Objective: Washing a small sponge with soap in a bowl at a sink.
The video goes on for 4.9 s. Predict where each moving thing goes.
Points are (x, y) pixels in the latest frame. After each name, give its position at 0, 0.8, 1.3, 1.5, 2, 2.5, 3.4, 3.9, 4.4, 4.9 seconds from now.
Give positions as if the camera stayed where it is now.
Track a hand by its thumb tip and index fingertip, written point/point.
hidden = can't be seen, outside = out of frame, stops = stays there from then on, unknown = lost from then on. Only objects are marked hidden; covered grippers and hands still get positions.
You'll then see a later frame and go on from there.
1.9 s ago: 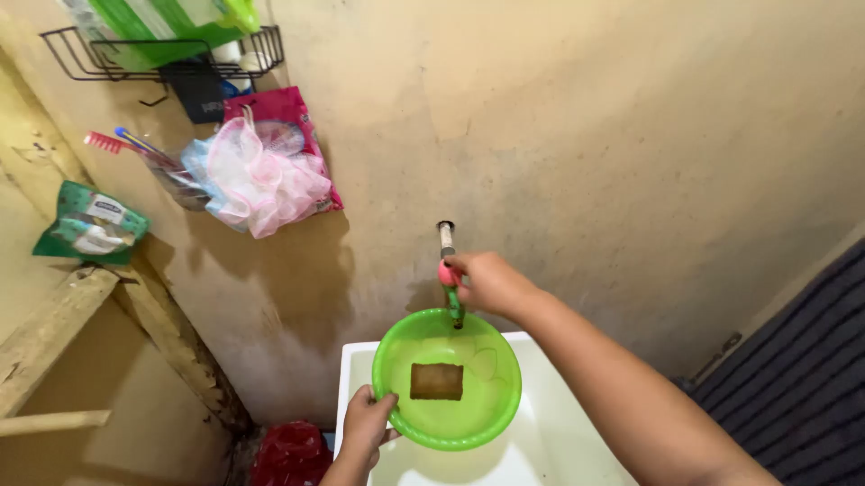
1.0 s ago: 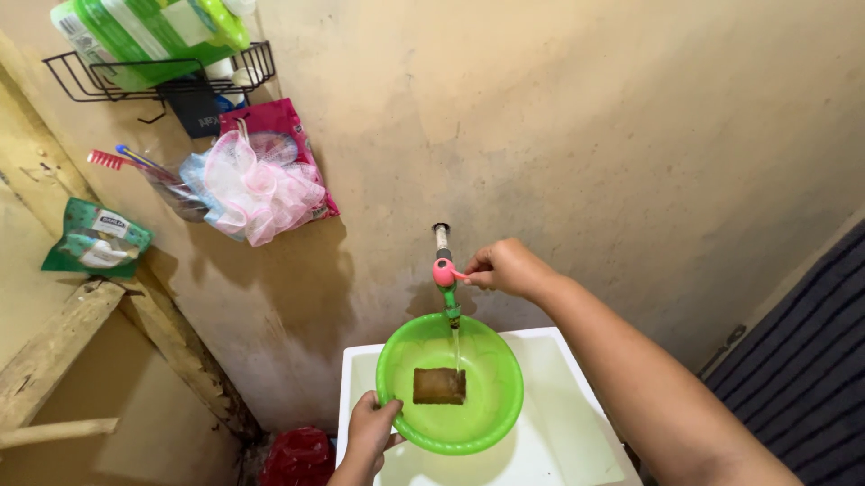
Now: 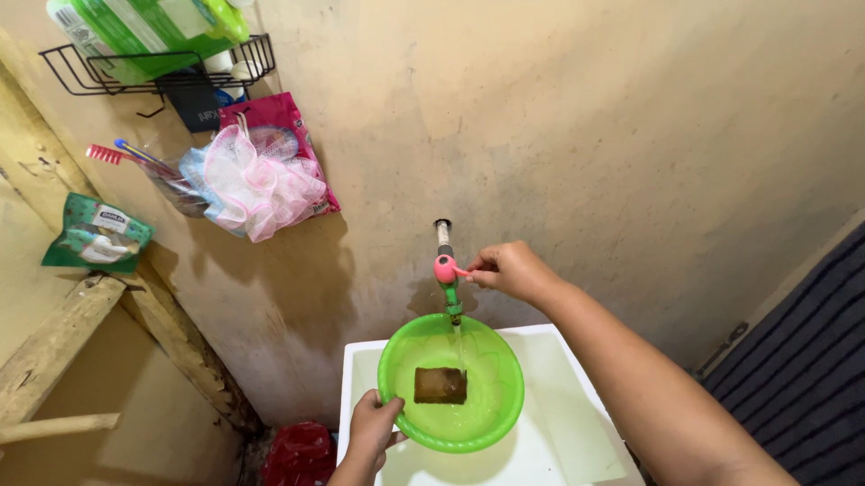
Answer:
right hand: (470, 279)/(472, 274) (470, 280)/(475, 276) (471, 280)/(474, 274) (470, 280)/(475, 276) (470, 280)/(475, 276) (472, 279)/(476, 275) (471, 279)/(474, 274) (446, 300)/(448, 285) (462, 314)/(456, 283) (455, 294)/(454, 283)

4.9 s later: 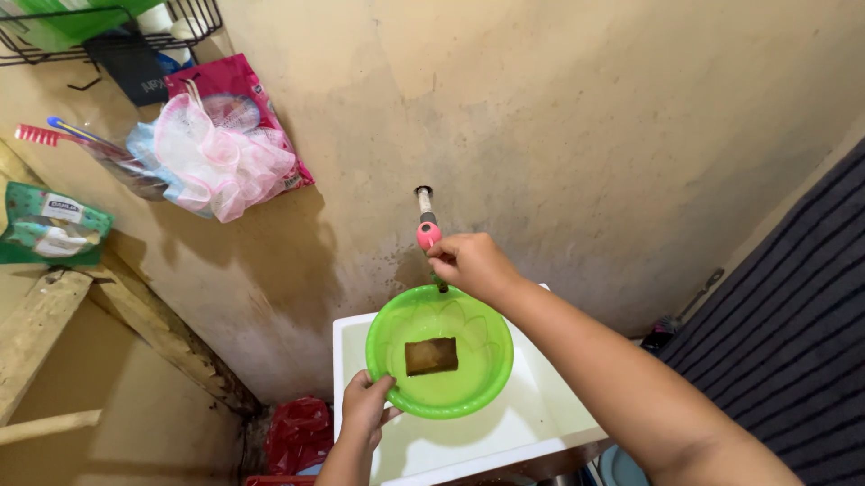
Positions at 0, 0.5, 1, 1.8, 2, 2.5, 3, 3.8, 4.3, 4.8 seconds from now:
green plastic bowl: (441, 351) (433, 346) (435, 349) (452, 357) (454, 364) (447, 388) (442, 412) (442, 407) stops
left hand: (391, 378)/(390, 377) (388, 374)/(387, 372) (390, 376)/(388, 375) (401, 383)/(397, 380) (405, 390)/(399, 382) (404, 417)/(397, 411) (388, 445)/(389, 450) (392, 439)/(390, 443) (400, 438)/(390, 437) (404, 397)/(399, 404)
right hand: (433, 263)/(431, 251) (460, 236)/(456, 228) (464, 236)/(464, 232) (486, 289)/(502, 269) (495, 333)/(517, 318) (499, 378)/(501, 376) (495, 411)/(499, 405) (498, 409)/(502, 404) (495, 404)/(508, 395) (476, 382)/(488, 386)

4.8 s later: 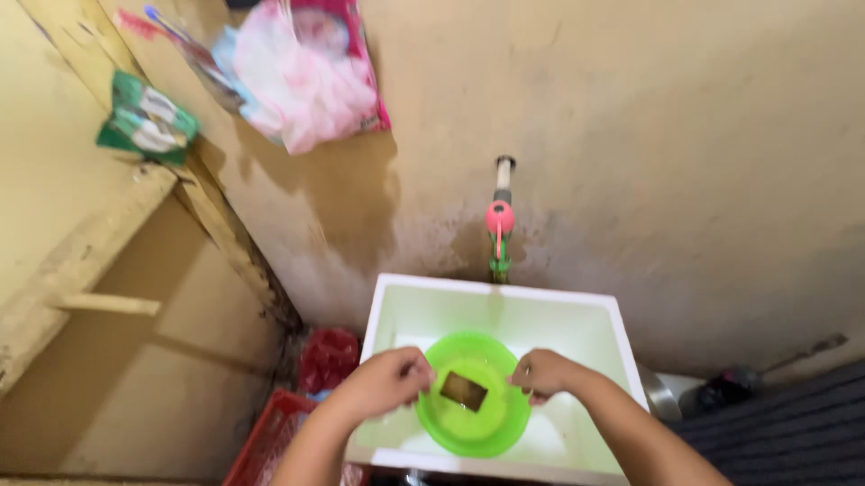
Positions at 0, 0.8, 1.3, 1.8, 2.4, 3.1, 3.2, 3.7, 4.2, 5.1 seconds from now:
green dish soap bottle: outside outside outside outside outside outside outside (399, 134) (486, 361) (555, 389)
left hand: (431, 378)/(424, 382) outside/(9, 243) outside outside outside outside outside (401, 195)/(369, 99) (485, 380)/(480, 336) (472, 362)/(478, 352)
right hand: (508, 381)/(520, 388) (341, 155)/(306, 78) outside outside outside outside outside (469, 108)/outside (514, 333)/(528, 276) (556, 400)/(541, 369)

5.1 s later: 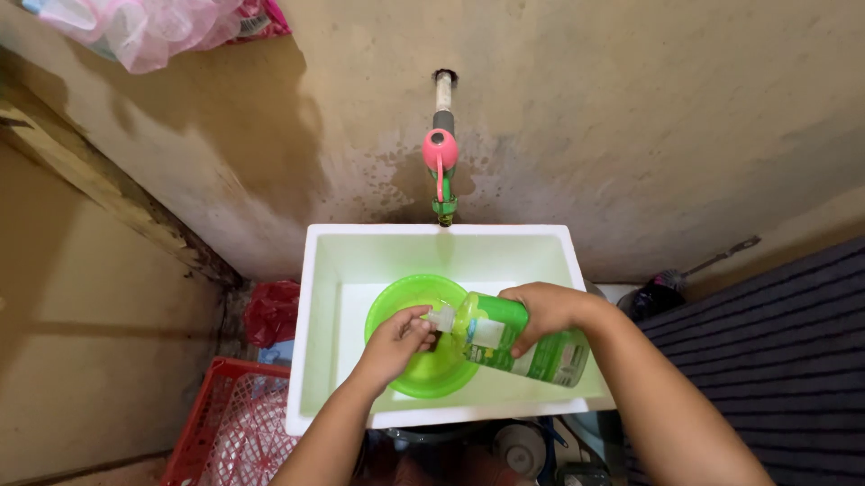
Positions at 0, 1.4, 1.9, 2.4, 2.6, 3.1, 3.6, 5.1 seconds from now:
green dish soap bottle: (516, 339) (468, 313) (480, 327) (487, 328) (485, 327) (512, 295) (508, 282) (508, 299)
left hand: (426, 324)/(431, 311) (418, 294)/(423, 286) (433, 292)/(442, 270) (419, 291)/(424, 284) (404, 280)/(415, 283) (394, 291)/(400, 279) (386, 304)/(388, 295) (386, 306)/(390, 294)
right hand: (520, 356)/(502, 323) (480, 341)/(475, 296) (470, 348)/(470, 302) (476, 345)/(471, 311) (476, 348)/(469, 311) (502, 309)/(494, 288) (486, 297)/(482, 293) (484, 304)/(481, 301)

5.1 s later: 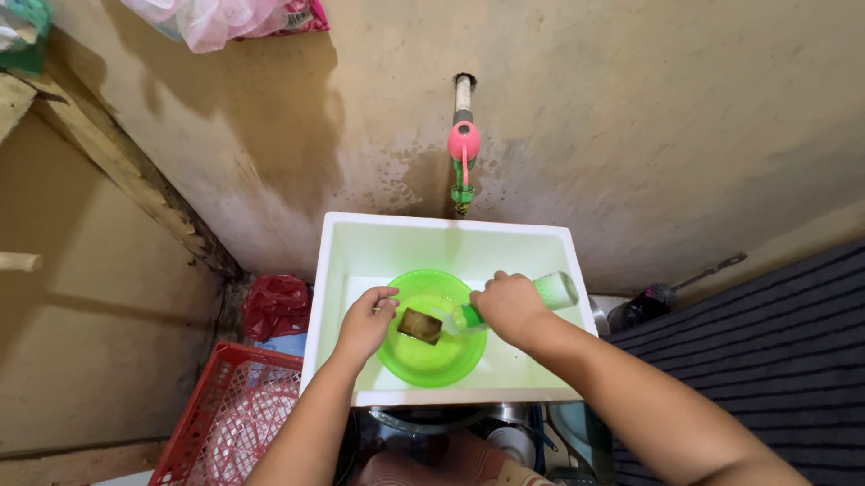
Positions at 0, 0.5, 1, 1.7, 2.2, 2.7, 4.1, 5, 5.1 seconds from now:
green dish soap bottle: (514, 302) (507, 298) (499, 294) (509, 306) (503, 292) (504, 297) (474, 316) (459, 303) (458, 305)
left hand: (393, 303)/(396, 292) (396, 302)/(398, 291) (392, 304)/(396, 293) (386, 302)/(392, 292) (380, 297)/(390, 289) (378, 296)/(388, 289) (440, 241)/(462, 232) (468, 240)/(464, 193) (467, 241)/(461, 195)
right hand: (489, 306)/(486, 304) (485, 301)/(482, 300) (475, 301)/(472, 300) (487, 312)/(482, 309) (487, 299)/(483, 295) (482, 305)/(479, 302) (475, 327)/(475, 282) (455, 298)/(458, 261) (454, 296)/(457, 263)

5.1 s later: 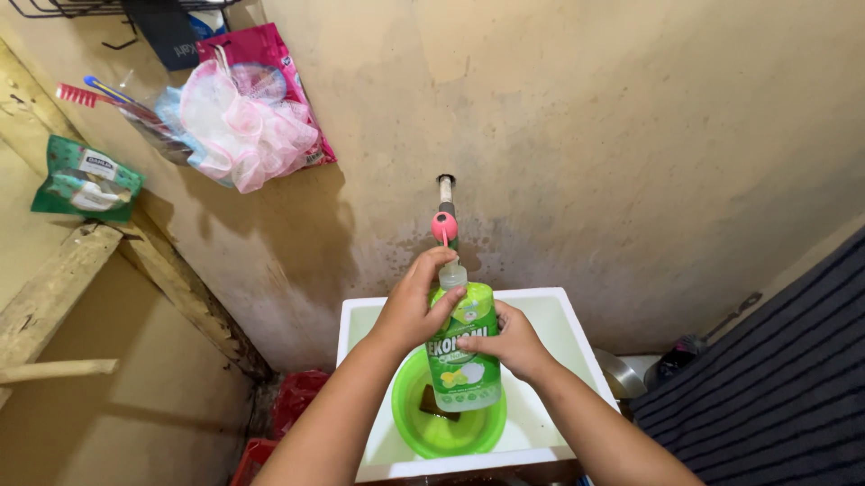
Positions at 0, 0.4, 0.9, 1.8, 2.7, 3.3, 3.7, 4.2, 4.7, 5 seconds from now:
green dish soap bottle: (464, 347) (458, 347) (462, 351) (356, 237) outside outside outside outside hidden hidden
left hand: (461, 290)/(451, 255) (459, 289)/(451, 259) (463, 305)/(453, 273) (364, 286)/(327, 246) outside outside outside outside (362, 272)/(352, 227) (444, 376)/(447, 343)
right hand: (462, 342)/(462, 313) (459, 344)/(459, 314) (465, 353)/(465, 321) (366, 245)/(371, 186) outside outside outside outside (397, 268)/(401, 239) (469, 366)/(471, 351)

